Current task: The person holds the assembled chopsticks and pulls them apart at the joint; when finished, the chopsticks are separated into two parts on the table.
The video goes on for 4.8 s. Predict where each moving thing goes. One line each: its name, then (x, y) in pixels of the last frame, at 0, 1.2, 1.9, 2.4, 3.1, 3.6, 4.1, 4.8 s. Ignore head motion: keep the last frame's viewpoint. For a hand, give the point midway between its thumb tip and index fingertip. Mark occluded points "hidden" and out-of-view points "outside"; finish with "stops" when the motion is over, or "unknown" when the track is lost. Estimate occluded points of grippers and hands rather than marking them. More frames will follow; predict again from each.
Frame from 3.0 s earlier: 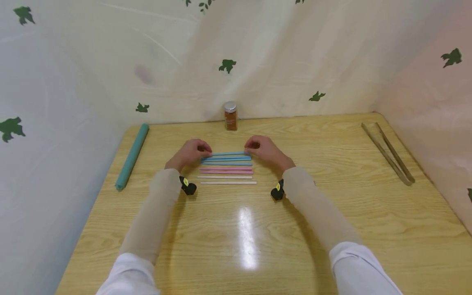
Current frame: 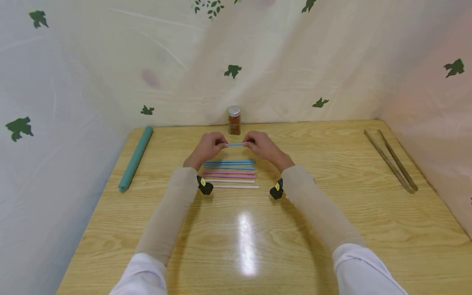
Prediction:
blue chopstick tip half: (226, 145) (229, 146) (230, 145) (230, 145) (207, 143) (257, 139) (269, 139) (272, 141)
blue chopstick handle half: (245, 144) (243, 145) (245, 145) (246, 144) (293, 135) (305, 140) (300, 140) (295, 140)
left hand: (228, 145) (233, 146) (234, 146) (235, 146) (212, 144) (260, 139) (272, 141) (274, 141)
right hand: (244, 144) (241, 145) (242, 145) (242, 146) (292, 137) (301, 140) (296, 140) (291, 140)

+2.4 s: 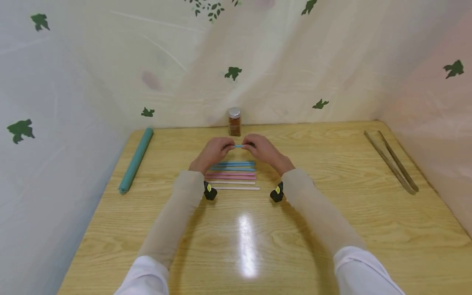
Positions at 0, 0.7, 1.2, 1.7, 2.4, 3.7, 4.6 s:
blue chopstick tip half: (231, 147) (208, 145) (258, 140) (270, 140) (272, 142) (273, 142) (269, 143)
blue chopstick handle half: (246, 146) (294, 137) (306, 141) (301, 141) (295, 141) stops
left hand: (236, 147) (212, 145) (261, 141) (272, 142) (274, 142) (275, 141) (273, 136)
right hand: (243, 147) (292, 138) (301, 141) (296, 142) (291, 141) (292, 140) (294, 132)

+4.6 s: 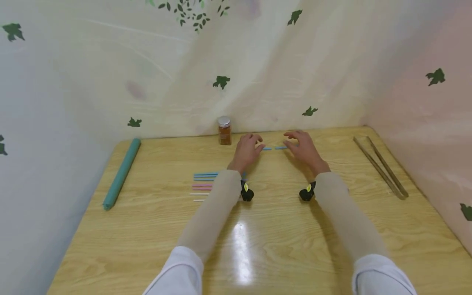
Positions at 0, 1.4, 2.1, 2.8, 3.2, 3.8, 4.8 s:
blue chopstick tip half: (206, 175) (206, 175) (207, 174) (207, 171) (211, 167) (217, 168) (203, 161)
blue chopstick handle half: (234, 172) (234, 172) (233, 173) (234, 170) (236, 165) (234, 167) (260, 159)
left hand: (264, 144) (206, 165) (204, 173) (205, 170) (213, 168) (221, 168) unknown
right hand: (285, 138) (248, 159) (241, 170) (240, 170) (241, 165) (229, 166) unknown

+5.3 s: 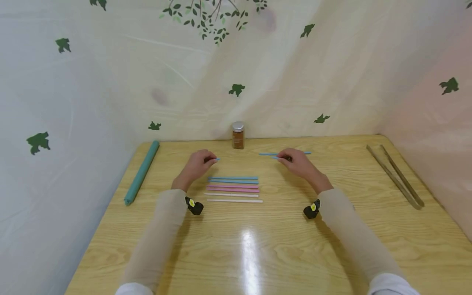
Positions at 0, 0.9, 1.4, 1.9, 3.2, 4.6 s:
blue chopstick tip half: (212, 160) (258, 160) (268, 162) (271, 161) stops
blue chopstick handle half: (283, 159) (309, 158) (305, 158) (302, 159) stops
left hand: (218, 161) (260, 160) (271, 161) (275, 160) (278, 158) (264, 160)
right hand: (279, 159) (306, 158) (301, 158) (297, 158) (296, 158) (284, 158)

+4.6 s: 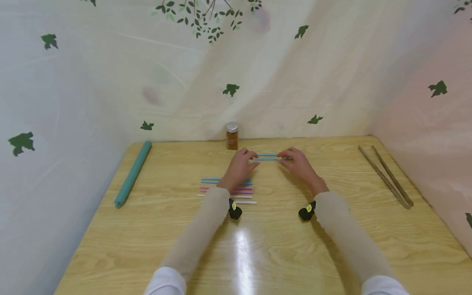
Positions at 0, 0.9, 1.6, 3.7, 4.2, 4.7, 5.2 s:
blue chopstick tip half: (212, 179) (212, 179) (215, 179) (222, 173) (211, 170) (229, 167) (253, 165)
blue chopstick handle half: (240, 179) (240, 179) (241, 179) (248, 173) (265, 168) (280, 166) (296, 164)
left hand: (258, 161) (210, 171) (211, 178) (225, 173) (215, 170) (236, 167) (256, 166)
right hand: (278, 159) (250, 172) (248, 179) (247, 173) (261, 169) (276, 166) (294, 164)

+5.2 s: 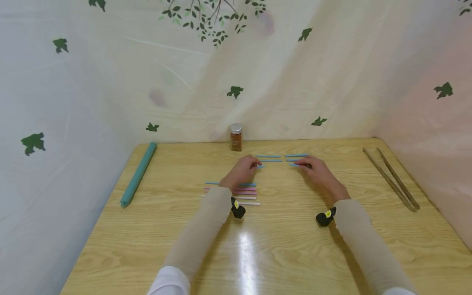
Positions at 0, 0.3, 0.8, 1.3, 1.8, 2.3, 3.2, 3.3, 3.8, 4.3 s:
blue chopstick tip half: (257, 166) (266, 168) (272, 168) (273, 167) (274, 165) (275, 165) (270, 167) stops
left hand: (260, 167) (268, 168) (273, 168) (274, 167) (276, 165) (276, 165) (266, 167) (261, 169) (231, 175) (214, 182)
right hand: (298, 165) (299, 166) (297, 166) (296, 166) (297, 165) (297, 165) (284, 162) (281, 163) (265, 171) (252, 182)

